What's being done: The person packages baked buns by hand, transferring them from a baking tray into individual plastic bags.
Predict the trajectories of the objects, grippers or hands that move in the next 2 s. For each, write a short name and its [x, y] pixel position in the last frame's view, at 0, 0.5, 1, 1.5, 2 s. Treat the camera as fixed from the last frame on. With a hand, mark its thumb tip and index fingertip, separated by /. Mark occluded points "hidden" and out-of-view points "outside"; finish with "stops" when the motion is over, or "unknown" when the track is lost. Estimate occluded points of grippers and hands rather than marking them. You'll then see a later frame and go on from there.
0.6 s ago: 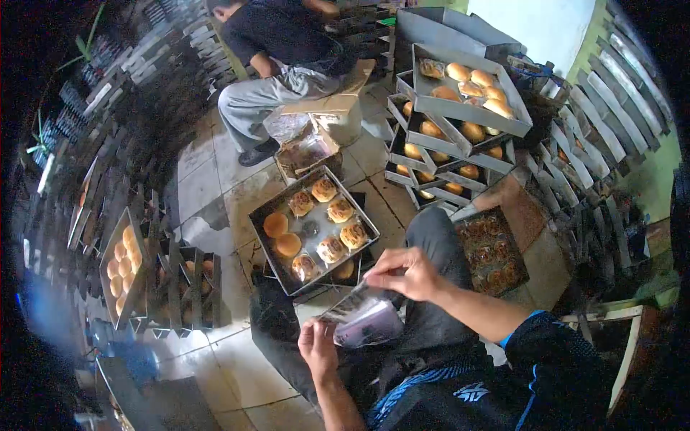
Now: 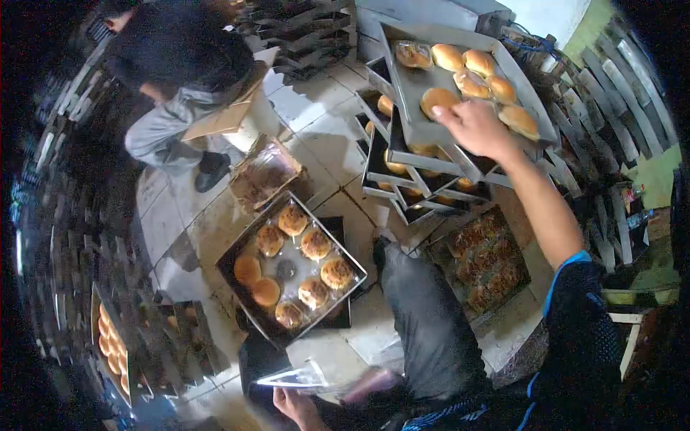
clear plastic bag: [293, 377] [301, 390] [308, 414] outside outside
golden oval bun: [447, 57] [448, 64] [482, 52] outside outside
left hand: [278, 381]/[287, 374] [287, 388]/[287, 378] [283, 407]/[296, 404] outside/[251, 424] outside
right hand: [437, 111]/[453, 113] [422, 41]/[435, 45] [513, 48]/[487, 45] outside outside

